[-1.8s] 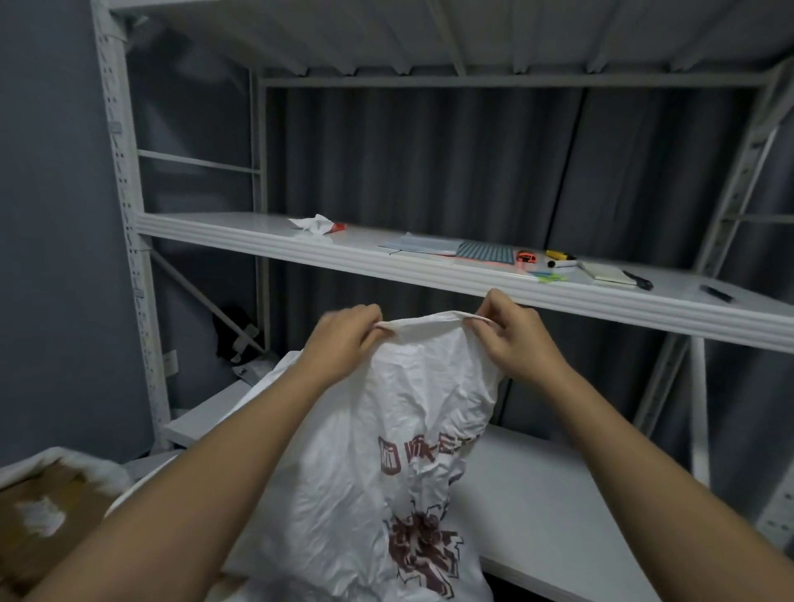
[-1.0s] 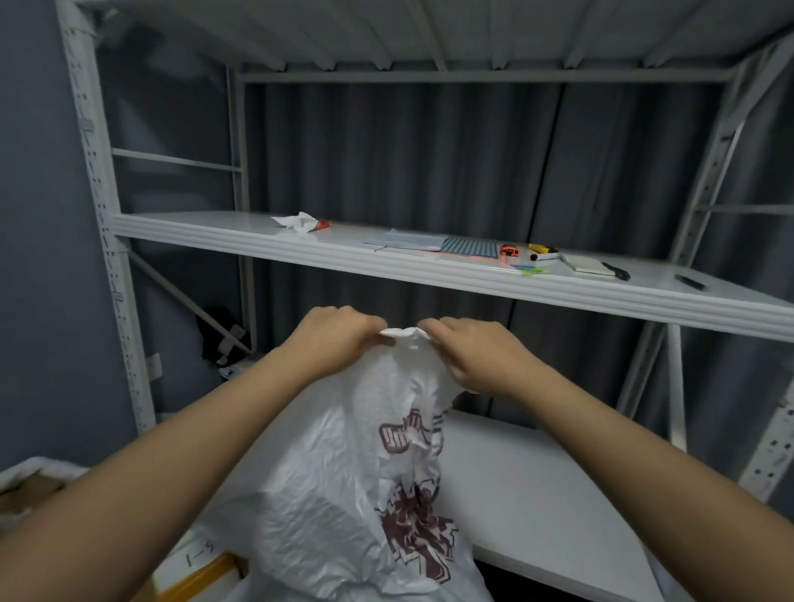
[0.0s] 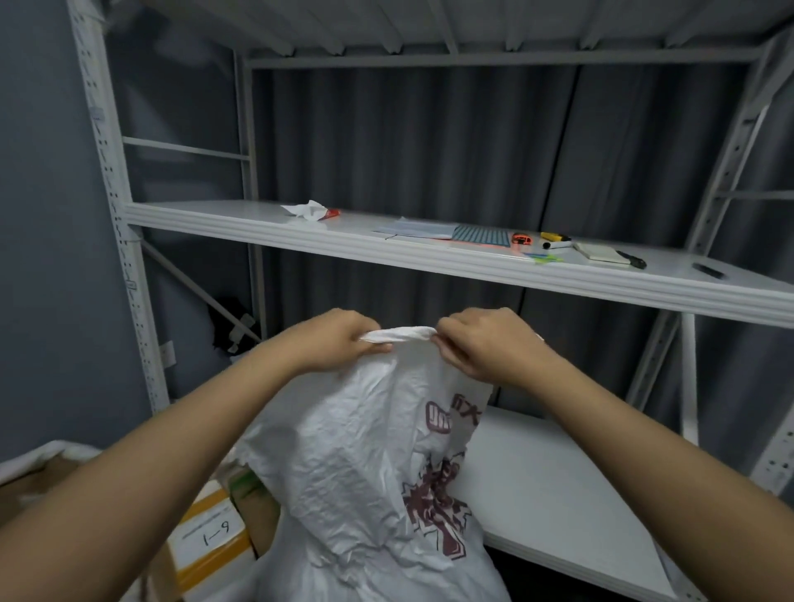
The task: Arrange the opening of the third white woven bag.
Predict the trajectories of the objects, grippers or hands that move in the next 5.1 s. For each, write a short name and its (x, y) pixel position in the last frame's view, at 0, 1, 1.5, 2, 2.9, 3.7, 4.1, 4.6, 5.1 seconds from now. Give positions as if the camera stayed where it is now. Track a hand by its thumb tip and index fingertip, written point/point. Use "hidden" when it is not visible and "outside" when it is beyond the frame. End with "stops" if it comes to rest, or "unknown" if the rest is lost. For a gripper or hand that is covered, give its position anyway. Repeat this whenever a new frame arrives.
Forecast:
white woven bag with red print: (372, 469) (371, 465) (379, 467) (381, 482) (396, 508) outside outside outside outside
left hand: (398, 341)/(378, 352) (401, 337)/(376, 353) (402, 316)/(392, 309) (414, 364)/(388, 371) (395, 396)/(378, 379) (374, 439)/(368, 466) (347, 496)/(358, 499) (340, 492)/(318, 498) (310, 482)/(275, 522)
right hand: (437, 338)/(451, 338) (452, 337)/(446, 335) (421, 341)/(414, 342) (449, 350)/(448, 348) (403, 395)/(412, 405) (364, 488)/(365, 490) (387, 490)/(374, 463) (342, 522)/(359, 521) (357, 515)/(367, 506)

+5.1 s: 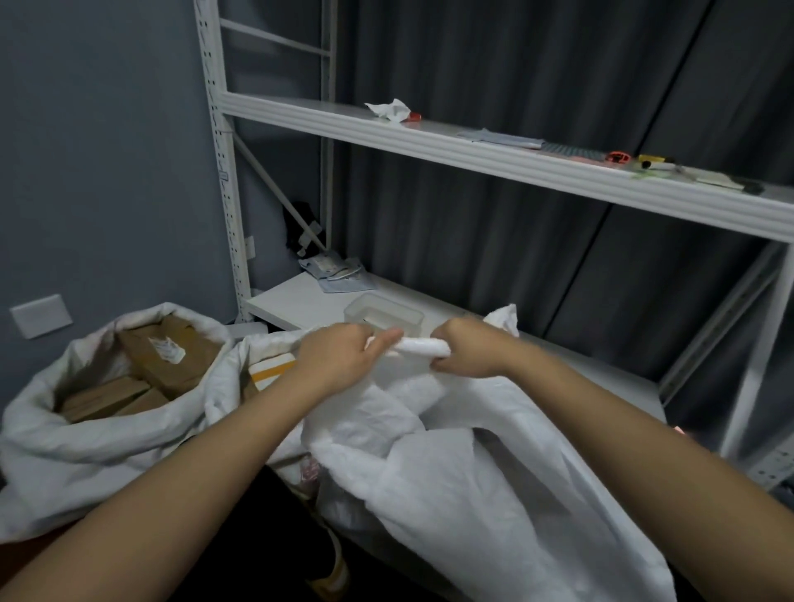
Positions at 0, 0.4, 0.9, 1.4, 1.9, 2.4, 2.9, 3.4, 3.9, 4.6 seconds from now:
white woven bag with red print: (459, 472) (447, 468) (438, 473) (429, 465) (419, 450) (423, 464) (417, 461) (422, 466) (434, 465) (426, 463)
left hand: (400, 328)/(369, 355) (389, 331)/(365, 355) (396, 338)/(385, 367) (388, 329)/(370, 342) (391, 317)/(389, 340) (405, 313)/(381, 335) (396, 306)/(372, 347) (456, 333)/(426, 355) (460, 299)/(430, 320) (512, 301)/(482, 317)
right hand: (431, 366)/(443, 358) (412, 374)/(425, 373) (391, 390)/(401, 377) (392, 350)/(428, 373) (400, 326)/(415, 335) (395, 372)/(416, 377) (420, 370)/(445, 359) (438, 387)/(437, 377) (464, 367)/(499, 374) (498, 350)/(496, 368)

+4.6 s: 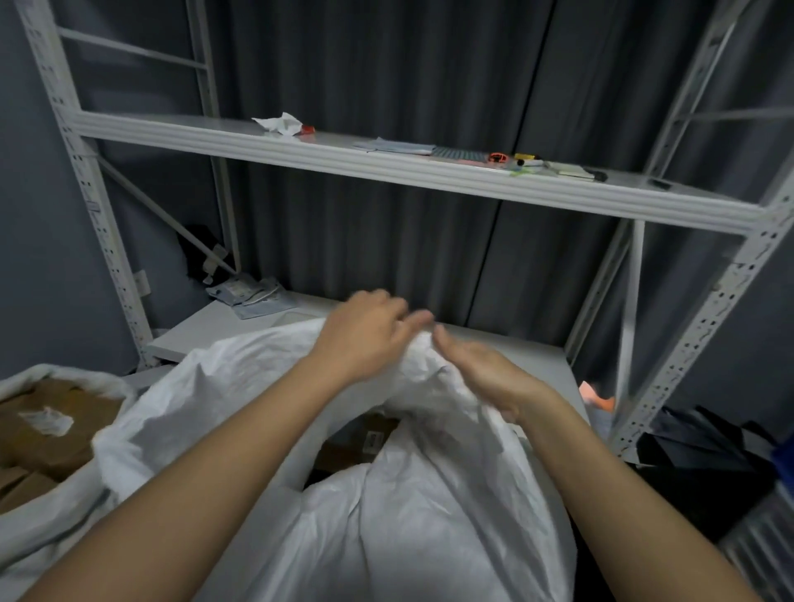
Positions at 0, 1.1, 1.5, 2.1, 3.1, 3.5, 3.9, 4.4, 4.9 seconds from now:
white woven bag with red print: (366, 478) (339, 430) (348, 414) (338, 398) (385, 300) (381, 313) (380, 313) (380, 324) (382, 333)
left hand: (422, 302)/(399, 321) (451, 279)/(421, 297) (475, 290)/(448, 298) (391, 265)/(382, 262) (384, 176)/(389, 167) (389, 221)/(408, 200) (402, 210)/(404, 205) (417, 246)/(404, 234) (401, 255)/(387, 257)
right hand: (416, 351)/(419, 368) (450, 344)/(455, 353) (479, 328)/(468, 325) (445, 225)/(440, 208) (473, 193)/(500, 196) (466, 210)/(465, 202) (438, 238)/(423, 212) (447, 236)/(438, 235) (429, 247)/(433, 245)

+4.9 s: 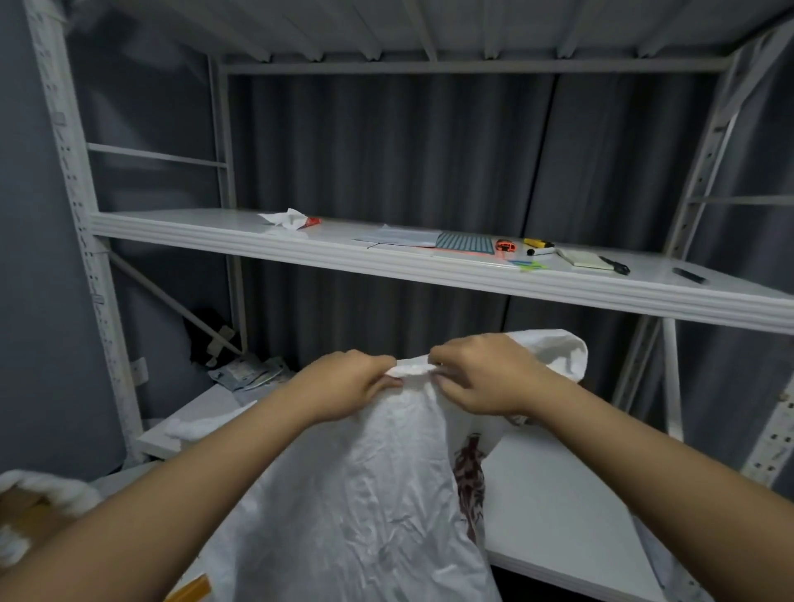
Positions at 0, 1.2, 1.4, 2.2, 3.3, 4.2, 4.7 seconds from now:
white woven bag with red print: (372, 484) (374, 531) (378, 524) (379, 536) (388, 583) (393, 593) (393, 590)
left hand: (397, 379)/(381, 379) (382, 433)/(373, 406) (363, 386)/(360, 380) (383, 450)/(371, 445) (342, 428)/(312, 436) (331, 474)/(327, 461) (317, 483)/(318, 482)
right hand: (430, 372)/(435, 367) (444, 416)/(471, 435) (438, 407)/(471, 421) (409, 468)/(415, 452) (414, 488)/(402, 475) (322, 533)/(341, 521) (316, 538)/(325, 523)

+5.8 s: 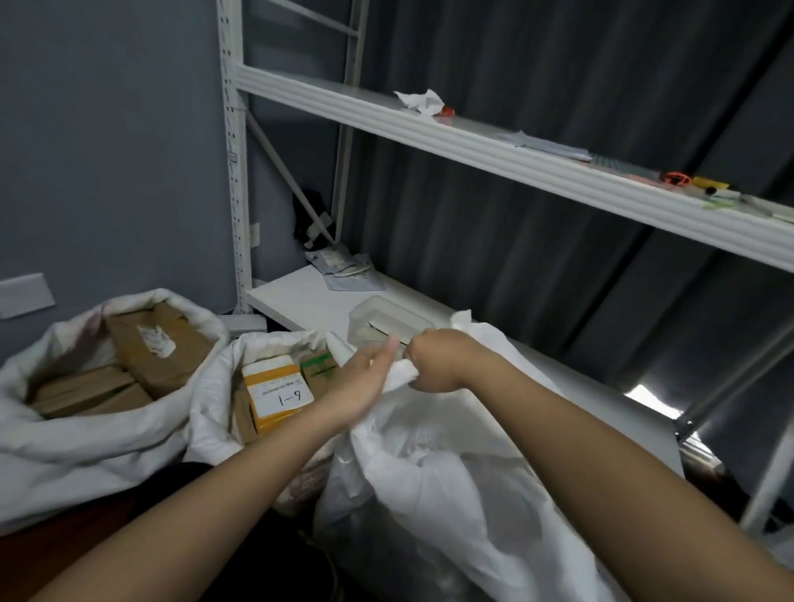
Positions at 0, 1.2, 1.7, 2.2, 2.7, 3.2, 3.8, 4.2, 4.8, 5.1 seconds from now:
white woven bag with red print: (453, 472) (455, 489) (436, 486) (435, 495) (440, 516) (439, 519) (421, 523) (407, 530) (399, 548) (393, 551)
left hand: (391, 341)/(392, 362) (371, 341)/(365, 368) (351, 390)/(330, 376) (317, 366)/(328, 377) (355, 419)/(346, 405) (345, 427)/(341, 416) (371, 398)/(367, 413) (416, 390)/(395, 405) (453, 410)/(420, 412) (444, 389)/(408, 402)
right hand: (412, 381)/(424, 376) (395, 401)/(409, 390) (423, 372)/(435, 372) (450, 368)/(444, 374) (445, 412)/(453, 411) (431, 397)/(426, 406) (398, 416)/(399, 398) (425, 445)/(431, 435) (439, 456)/(448, 457) (438, 486)/(456, 486)

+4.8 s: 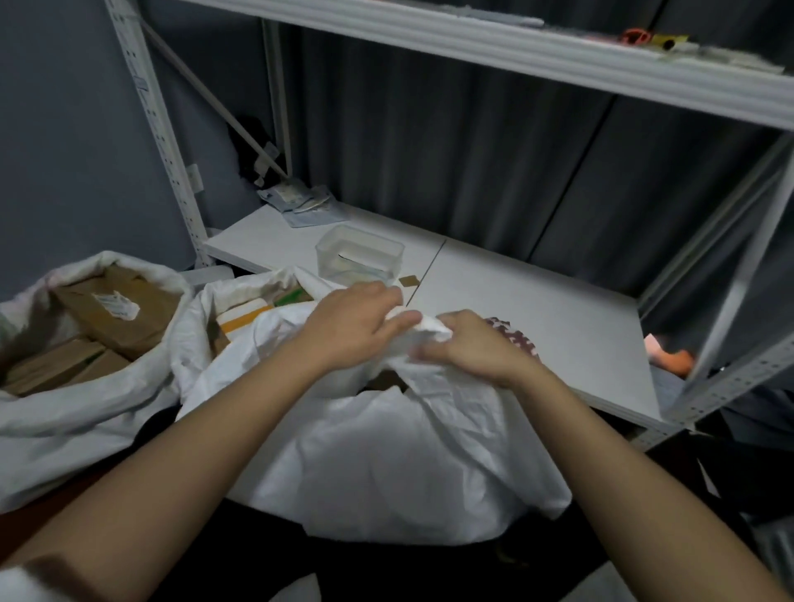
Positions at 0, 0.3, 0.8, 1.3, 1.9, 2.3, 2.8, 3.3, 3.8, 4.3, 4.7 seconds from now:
white woven bag with red print: (385, 434) (380, 438) (388, 437) (404, 435) (406, 423) (412, 415) (434, 403) (437, 358) (444, 329) (447, 301) (450, 298)
left hand: (418, 305)/(388, 315) (407, 287)/(376, 308) (425, 284)/(385, 324) (447, 291)/(410, 310) (455, 263)/(416, 304) (469, 234)/(430, 262) (545, 259)/(501, 279) (543, 180)/(502, 215) (570, 144)/(547, 150) (494, 153)/(501, 158) (495, 162)/(507, 169)
right hand: (412, 351)/(421, 350) (414, 378)/(431, 374) (437, 355)/(460, 360) (460, 349)/(481, 358) (471, 334)/(492, 343) (499, 318)/(521, 329) (515, 295)/(514, 305) (581, 249)/(569, 276) (585, 215)/(562, 208) (586, 104)/(572, 81) (558, 154)/(566, 140)

